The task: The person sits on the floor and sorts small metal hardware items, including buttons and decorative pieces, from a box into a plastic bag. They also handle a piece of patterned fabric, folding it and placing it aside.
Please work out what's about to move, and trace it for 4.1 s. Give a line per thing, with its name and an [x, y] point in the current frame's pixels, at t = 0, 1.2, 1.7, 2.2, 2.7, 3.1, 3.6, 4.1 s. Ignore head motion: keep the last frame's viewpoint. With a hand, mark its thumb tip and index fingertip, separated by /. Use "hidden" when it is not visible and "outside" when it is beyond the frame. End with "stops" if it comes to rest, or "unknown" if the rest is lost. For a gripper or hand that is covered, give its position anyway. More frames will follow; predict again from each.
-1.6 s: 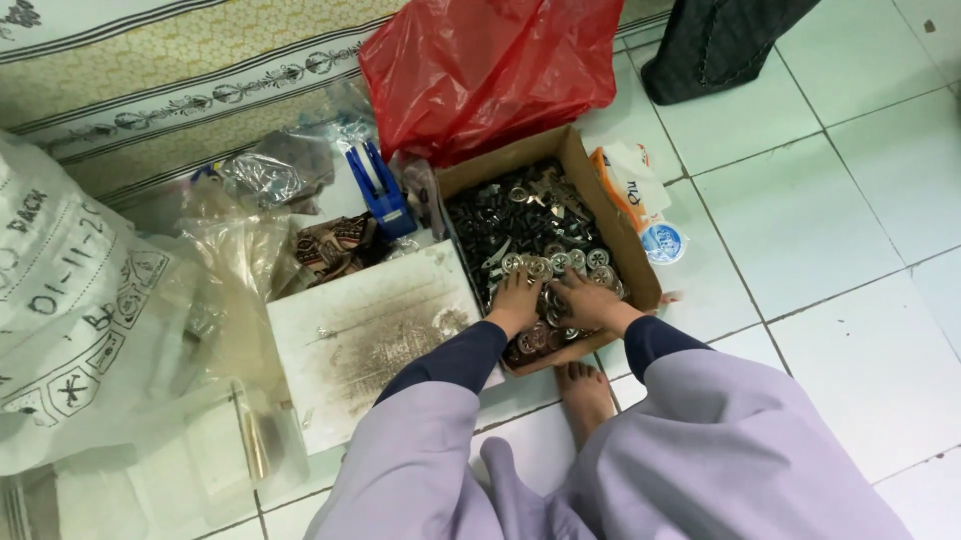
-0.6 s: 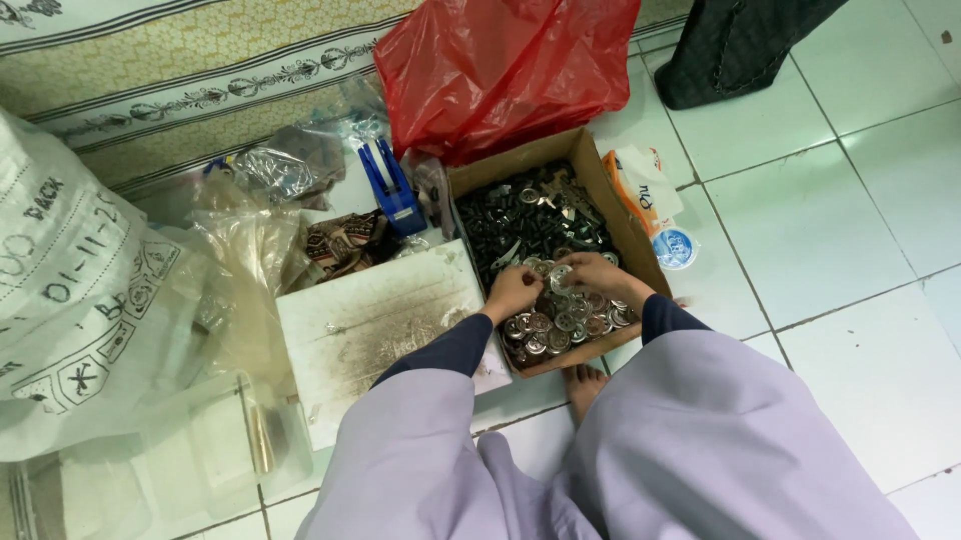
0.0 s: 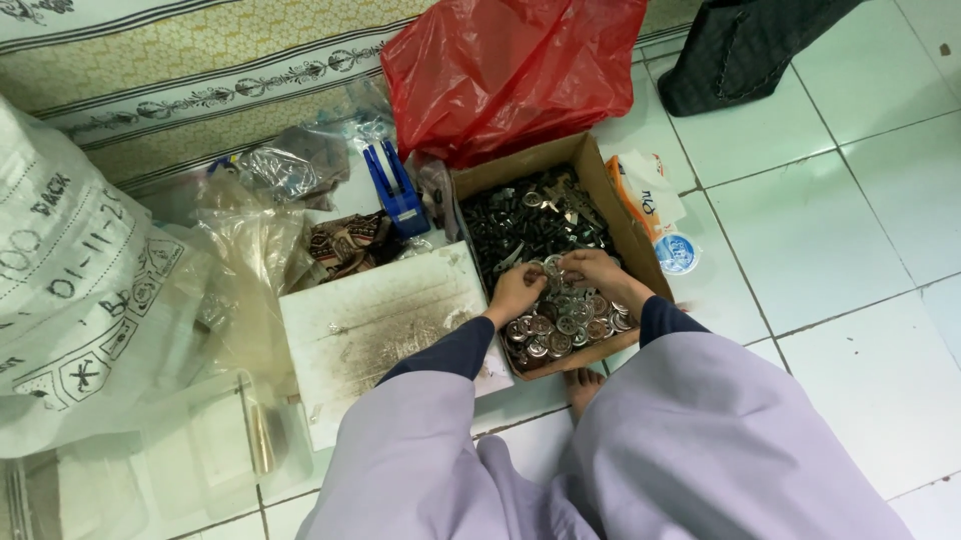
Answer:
round silver metal button: [553, 267] [433, 286] [422, 282] stops
left hand: [545, 279]/[541, 272] [422, 297]/[422, 281] [430, 331]/[418, 292] [448, 305]/[439, 273] [558, 307]/[554, 263] [540, 298]/[542, 262] [540, 291]/[542, 274] [542, 280]/[539, 281]
right hand: [556, 259]/[558, 266] [437, 300]/[435, 292] [436, 313]/[420, 294] [469, 295]/[445, 267] [580, 314]/[561, 266] [565, 309]/[547, 263] [554, 289]/[547, 274] [557, 262]/[557, 261]

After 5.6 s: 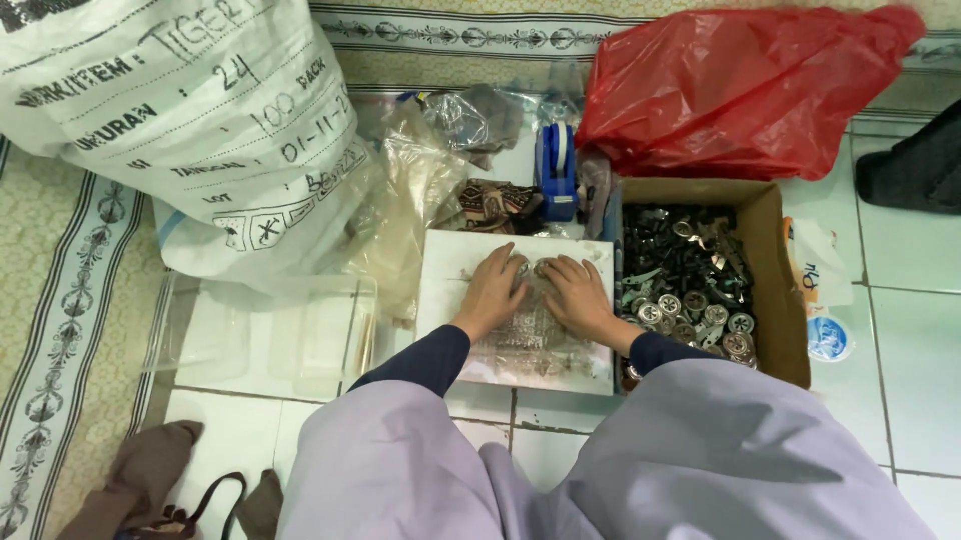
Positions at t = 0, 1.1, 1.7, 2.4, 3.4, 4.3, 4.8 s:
round silver metal button: [541, 270] [547, 263] [533, 265] [533, 265] [533, 265] [533, 265] [508, 265]
round silver metal button: hidden hidden hidden hidden [663, 293] [550, 277] [531, 265]
left hand: [525, 282]/[524, 258] [541, 300]/[543, 263] [656, 328]/[667, 289] [622, 345]/[631, 322] [671, 288]/[665, 286] [516, 295]/[510, 283] [520, 303]/[517, 278]
right hand: [544, 293]/[541, 268] [549, 304]/[542, 266] [665, 329]/[670, 283] [676, 333]/[663, 311] [680, 291]/[674, 293] [545, 289]/[544, 279] [527, 313]/[528, 277]

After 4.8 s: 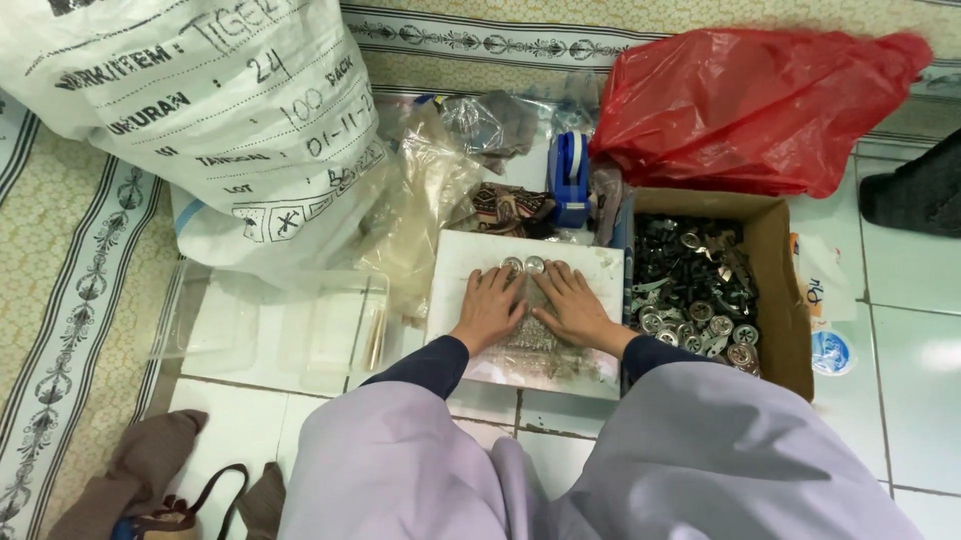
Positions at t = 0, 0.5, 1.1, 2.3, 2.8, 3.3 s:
left hand: [524, 300]/[522, 276] [531, 302]/[529, 277] [530, 297]/[530, 273] [638, 354]/[651, 334] [645, 341]/[644, 335] [659, 343]/[650, 331]
right hand: [530, 310]/[533, 276] [539, 307]/[545, 275] [543, 314]/[546, 276] [666, 366]/[670, 331] [679, 340]/[666, 326] [676, 329]/[668, 323]

